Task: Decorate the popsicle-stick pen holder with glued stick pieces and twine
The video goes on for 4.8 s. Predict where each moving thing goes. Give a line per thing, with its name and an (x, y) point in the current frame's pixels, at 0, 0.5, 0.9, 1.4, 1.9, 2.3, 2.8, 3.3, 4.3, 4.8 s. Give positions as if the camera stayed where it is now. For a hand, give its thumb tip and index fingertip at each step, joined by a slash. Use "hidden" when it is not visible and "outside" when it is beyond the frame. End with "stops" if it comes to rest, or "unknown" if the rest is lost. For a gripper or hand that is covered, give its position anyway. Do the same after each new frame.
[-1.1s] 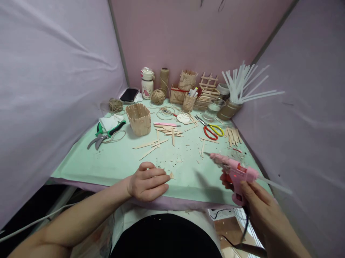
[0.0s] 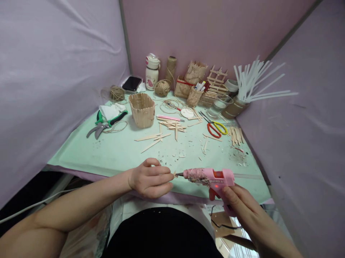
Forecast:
pink hot glue gun: (216, 180) (216, 180) (218, 181) (217, 180) (229, 171) (230, 171) (230, 174) stops
small wooden stick decoration: (175, 175) (175, 174) (175, 174) (175, 173) (170, 161) (164, 142) (155, 130) (143, 124) (153, 118) (152, 110)
left hand: (168, 185)/(166, 188) (169, 185)/(166, 188) (169, 184)/(167, 188) (169, 184)/(167, 187) (165, 161)/(163, 160) (162, 140)/(155, 134) (153, 129)/(143, 126) (140, 122)/(132, 123) (133, 121)/(136, 105) (137, 116)/(134, 110)
right hand: (221, 181)/(212, 197) (221, 181)/(215, 197) (222, 184)/(215, 197) (222, 184)/(217, 199) (228, 177)/(218, 172) (229, 173)/(237, 172) (166, 135)/(166, 136) (150, 123)/(150, 125) (156, 119)/(156, 123) (157, 109)/(157, 114)

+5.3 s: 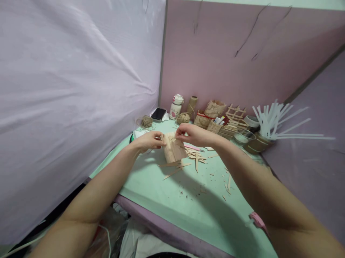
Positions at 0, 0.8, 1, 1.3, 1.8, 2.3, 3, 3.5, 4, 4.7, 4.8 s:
left hand: (169, 146)/(166, 141) (172, 139)/(169, 131) (173, 137)/(172, 129) (173, 134)/(174, 131) (172, 137)/(172, 135) (175, 139)/(175, 139) (172, 141)/(174, 142) (172, 140)/(173, 141) (173, 141)/(174, 142) stops
right hand: (178, 136)/(178, 140) (175, 132)/(175, 135) (175, 133)/(175, 136) (176, 132)/(177, 135) (182, 134)/(180, 133) stops

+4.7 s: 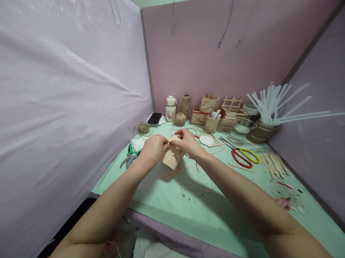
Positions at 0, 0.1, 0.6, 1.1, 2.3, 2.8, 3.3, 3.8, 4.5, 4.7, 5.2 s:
popsicle-stick pen holder: (172, 154) (173, 154) (170, 153) (170, 153) (165, 154) (165, 154) (165, 154) (165, 154) (165, 154) (165, 155) (161, 140)
left hand: (167, 145)/(169, 147) (167, 145)/(169, 147) (157, 137)/(156, 140) (169, 142)/(167, 138) (164, 147)/(161, 136) (162, 145)/(157, 136) (162, 145)/(156, 136) (161, 146)/(156, 136) (163, 150)/(156, 136) (165, 159)/(158, 136) (167, 151)/(146, 127)
right hand: (171, 143)/(175, 134) (171, 143)/(175, 134) (170, 143)/(175, 134) (173, 140)/(176, 134) (165, 136)/(166, 132) (165, 140)/(164, 133) (164, 140)/(164, 133) (164, 138)/(164, 133) (164, 137)/(165, 132) (163, 136)/(164, 132) (188, 130)/(189, 125)

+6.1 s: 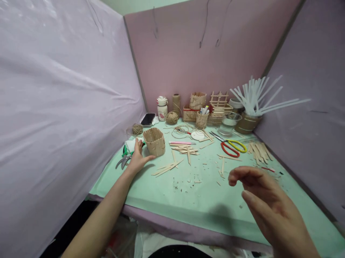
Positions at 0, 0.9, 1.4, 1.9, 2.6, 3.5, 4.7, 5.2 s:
small cut wooden stick piece: hidden hidden hidden hidden hidden (217, 175) (203, 165) (203, 164)
left hand: (154, 154)/(138, 136) (203, 158)/(204, 156) (206, 160)/(208, 161) (208, 161)/(209, 163) (219, 169)/(222, 171) (222, 176)/(215, 172) (206, 163)/(203, 161) (205, 165)/(202, 163)
right hand: (243, 188)/(238, 175) (208, 212)/(207, 214) (213, 219)/(212, 221) (216, 218)/(214, 220) (213, 218)/(214, 221) (225, 181)/(219, 176) (226, 179)/(223, 181) (213, 170)/(213, 171)

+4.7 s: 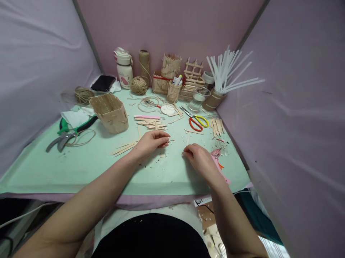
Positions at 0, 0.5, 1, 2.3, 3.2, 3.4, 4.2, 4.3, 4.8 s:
pink hot glue gun: (217, 164) (217, 164) (217, 164) (217, 164) (214, 164) (214, 164) (194, 156) stops
small cut wooden stick piece: hidden (176, 145) (170, 144) (169, 145) hidden hidden hidden hidden hidden
right hand: (188, 153)/(185, 155) (178, 145)/(177, 147) (170, 140)/(170, 141) (171, 141)/(170, 142) (212, 166)/(220, 158) (209, 167)/(216, 164) (194, 163)/(186, 160) (194, 163)/(185, 161) (194, 163)/(185, 164)

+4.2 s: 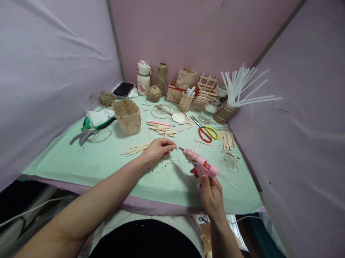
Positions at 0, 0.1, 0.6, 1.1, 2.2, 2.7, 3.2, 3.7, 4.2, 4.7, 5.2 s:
pink hot glue gun: (203, 166) (202, 167) (203, 166) (203, 166) (203, 167) (223, 169) (222, 175) stops
small cut wooden stick piece: (176, 148) (177, 148) (177, 148) (177, 148) (176, 148) (174, 142) (172, 141) (173, 144) (173, 148) stops
small cut wooden stick piece: hidden hidden hidden hidden hidden hidden hidden (178, 157) (175, 150) stops
left hand: (179, 147)/(176, 147) (179, 147)/(176, 148) (179, 148)/(177, 148) (179, 148)/(177, 149) (178, 147)/(176, 147) (176, 141)/(173, 142) (174, 139)/(172, 141) (175, 143)/(173, 143) (175, 147)/(174, 148) stops
right hand: (202, 173)/(193, 170) (201, 173)/(192, 171) (202, 173)/(192, 173) (201, 172)/(192, 173) (202, 174)/(193, 175) (220, 173)/(221, 172) (196, 162)/(193, 164) (180, 155)/(179, 157) (177, 146)/(177, 147) stops

